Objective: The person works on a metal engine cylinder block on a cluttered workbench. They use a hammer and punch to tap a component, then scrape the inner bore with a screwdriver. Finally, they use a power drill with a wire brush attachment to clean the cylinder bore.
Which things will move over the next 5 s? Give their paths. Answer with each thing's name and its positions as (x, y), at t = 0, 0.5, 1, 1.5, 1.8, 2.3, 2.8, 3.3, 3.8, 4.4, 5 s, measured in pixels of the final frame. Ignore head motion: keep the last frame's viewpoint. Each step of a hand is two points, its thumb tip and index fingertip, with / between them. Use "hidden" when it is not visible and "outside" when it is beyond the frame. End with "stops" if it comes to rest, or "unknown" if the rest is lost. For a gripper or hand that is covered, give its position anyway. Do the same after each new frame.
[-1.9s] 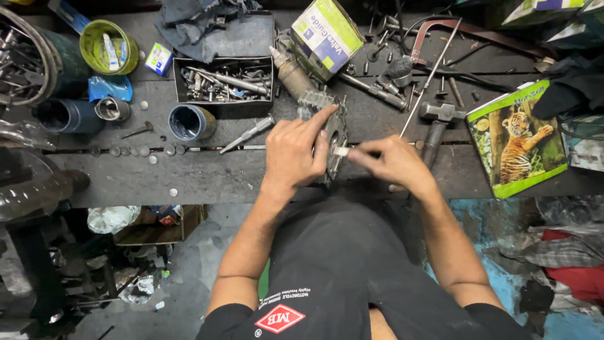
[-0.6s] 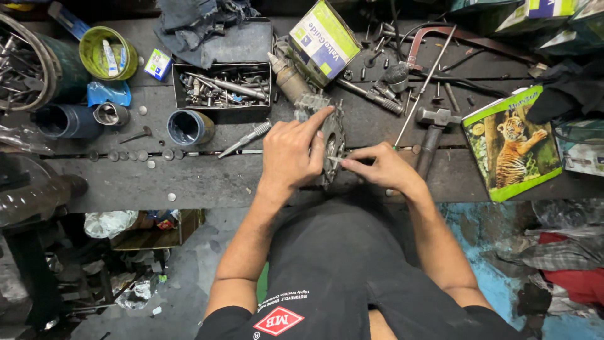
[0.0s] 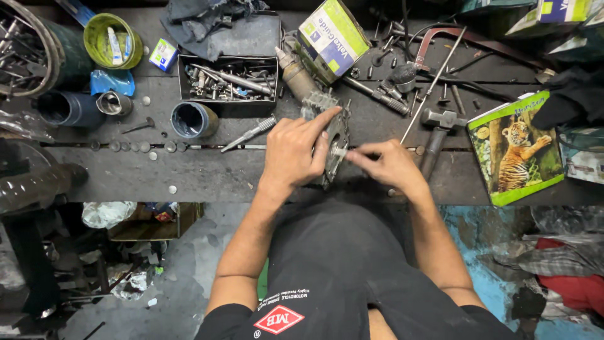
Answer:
small flat metal scraper blade: (344, 153) (349, 153) (348, 159) (348, 156) (345, 173) (348, 160) (338, 177) (346, 163) stops
left hand: (325, 135)/(336, 108) (324, 131)/(335, 103) (329, 140)/(343, 112) (335, 147)/(351, 119) (338, 149)/(355, 121) (329, 144)/(346, 118) (333, 152)/(352, 123) (333, 148)/(352, 119) (327, 147)/(346, 120) (332, 155)/(354, 125) (333, 145)/(351, 119)
right hand: (352, 150)/(356, 149) (353, 156)/(360, 152) (351, 162)/(360, 156) (351, 161)/(358, 156) (347, 171)/(359, 166) (351, 163)/(358, 158) (341, 178)/(352, 173) (349, 166)/(356, 158) (345, 161)/(355, 155) (346, 168)/(351, 159) (346, 163)/(358, 159)

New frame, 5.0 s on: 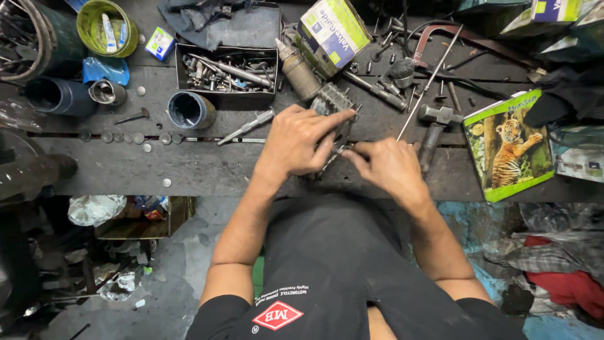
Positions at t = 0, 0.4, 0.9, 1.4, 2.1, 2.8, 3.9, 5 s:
gray metal engine cylinder head: (326, 128) (323, 126) (324, 128) (327, 130) (327, 149) (330, 171) (346, 159) (346, 150)
small flat metal scraper blade: (344, 152) (343, 143) (341, 156) (344, 147) (347, 163) (372, 171) (360, 169) (350, 158)
left hand: (333, 135)/(351, 109) (325, 133)/(342, 107) (329, 132)/(344, 102) (332, 132)/(345, 101) (330, 168)/(339, 139) (328, 180)/(316, 159) (336, 213)/(339, 203) (344, 190)/(320, 143)
right hand: (344, 155)/(356, 152) (344, 148)/(348, 143) (348, 151)/(351, 150) (350, 151)/(354, 147) (351, 166)/(361, 160) (370, 166)/(370, 170) (360, 174)/(364, 166) (362, 165)/(357, 159)

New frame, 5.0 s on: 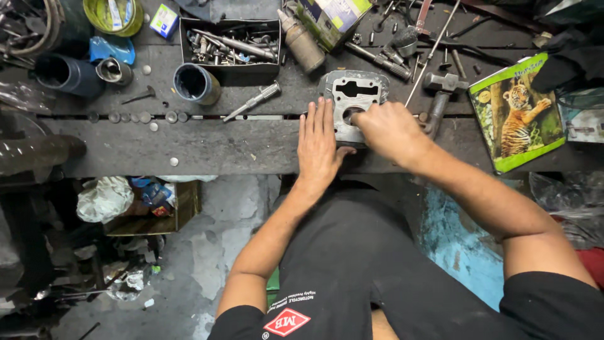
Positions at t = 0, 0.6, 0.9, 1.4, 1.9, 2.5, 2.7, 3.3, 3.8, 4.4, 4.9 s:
gray metal engine cylinder head: (353, 109) (352, 107) (355, 106) (355, 106) (356, 106) (358, 113) (353, 120) (356, 132) (338, 117) (333, 107) (331, 106)
small flat metal scraper blade: (357, 117) (361, 109) (367, 121) (369, 110) (369, 124) (379, 133) (379, 117) (379, 149) (383, 137) (351, 135) (352, 130)
left hand: (352, 152)/(326, 101) (351, 150)/(324, 102) (352, 149)/(329, 102) (352, 149)/(330, 103) (353, 150)/(331, 105) (354, 154)/(332, 106) (353, 160)/(326, 112) (340, 117)/(354, 86) (341, 125)/(358, 108) (333, 113)/(348, 85) (331, 115)/(348, 85)
right hand: (369, 123)/(364, 119) (373, 111)/(368, 106) (374, 121)/(373, 112) (373, 119)/(376, 110) (375, 122)/(379, 113) (379, 132)/(377, 121) (378, 122)/(382, 111) (376, 150)/(380, 142) (386, 141)/(385, 134) (362, 127)/(362, 123) (356, 133)/(359, 130)

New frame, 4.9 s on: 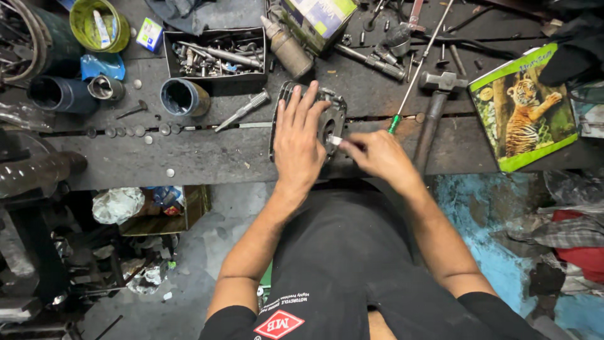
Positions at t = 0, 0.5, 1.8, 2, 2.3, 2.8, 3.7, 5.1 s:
small flat metal scraper blade: (338, 142) (357, 119) (345, 126) (343, 130) (342, 134) (346, 128) (342, 130) (353, 129)
left hand: (312, 131)/(325, 102) (315, 132)/(327, 102) (323, 122)/(336, 95) (324, 123)/(337, 99) (318, 126)/(333, 98) (322, 127)/(335, 97) (322, 127)/(328, 80) (332, 134)/(342, 82)
right hand: (342, 145)/(346, 141) (353, 134)/(359, 128) (346, 130)/(353, 125) (347, 133)/(356, 128) (345, 131)/(356, 129) (349, 130)/(355, 126) (342, 133)/(347, 133) (355, 126)/(363, 124)

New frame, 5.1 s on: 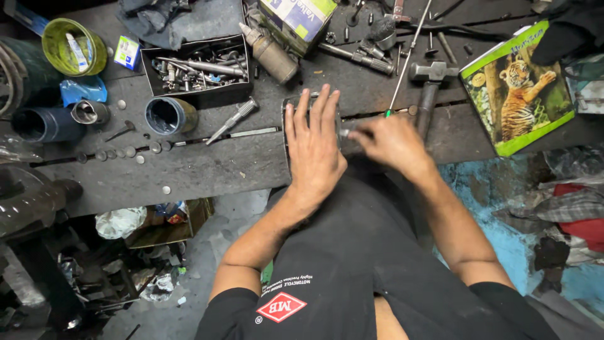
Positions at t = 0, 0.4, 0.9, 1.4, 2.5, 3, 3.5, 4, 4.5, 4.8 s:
gray metal engine cylinder head: (312, 133) (306, 132) (306, 130) (308, 129) (308, 125) (311, 123) (319, 123) (320, 121) (316, 120) (314, 120)
left hand: (327, 144)/(332, 92) (318, 136)/(319, 91) (321, 133)/(315, 90) (320, 139)/(324, 88) (323, 138)/(325, 87) (324, 136)/(330, 85) (337, 137)/(343, 82) (337, 136)/(344, 84) (326, 133)/(334, 83) (325, 133)/(333, 85)
right hand: (350, 131)/(358, 127) (347, 131)/(348, 124) (342, 138)/(348, 132) (346, 141)/(354, 131) (350, 138)/(357, 127) (361, 131)/(367, 115) (358, 132)/(363, 126) (355, 132)/(357, 126) (360, 122)/(366, 116) (351, 136)/(353, 130)

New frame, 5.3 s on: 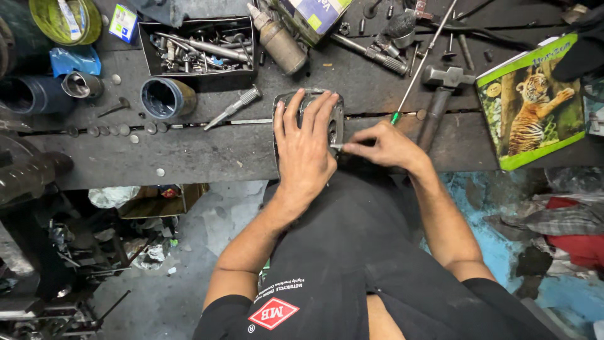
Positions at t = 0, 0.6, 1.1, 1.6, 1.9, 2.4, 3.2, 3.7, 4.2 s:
gray metal engine cylinder head: (309, 129) (308, 130) (300, 121) (347, 115) (344, 113) stops
small flat metal scraper blade: (340, 146) (340, 150) (352, 123) (361, 114) (358, 111) (355, 111) (353, 113) (356, 104) (341, 112)
left hand: (321, 142)/(333, 94) (315, 144)/(329, 96) (278, 135)/(262, 107) (338, 165)/(329, 104) (338, 161)/(324, 101) (337, 159)/(323, 97) (338, 160)/(323, 97) (336, 160)/(323, 96) (338, 161)/(307, 92)
right hand: (346, 141)/(349, 137) (347, 152)/(347, 149) (360, 127)/(360, 121) (367, 124)/(368, 114) (365, 121)/(365, 115) (365, 121)/(367, 112) (362, 117)/(365, 110) (363, 115)/(367, 106) (341, 137)/(343, 127)

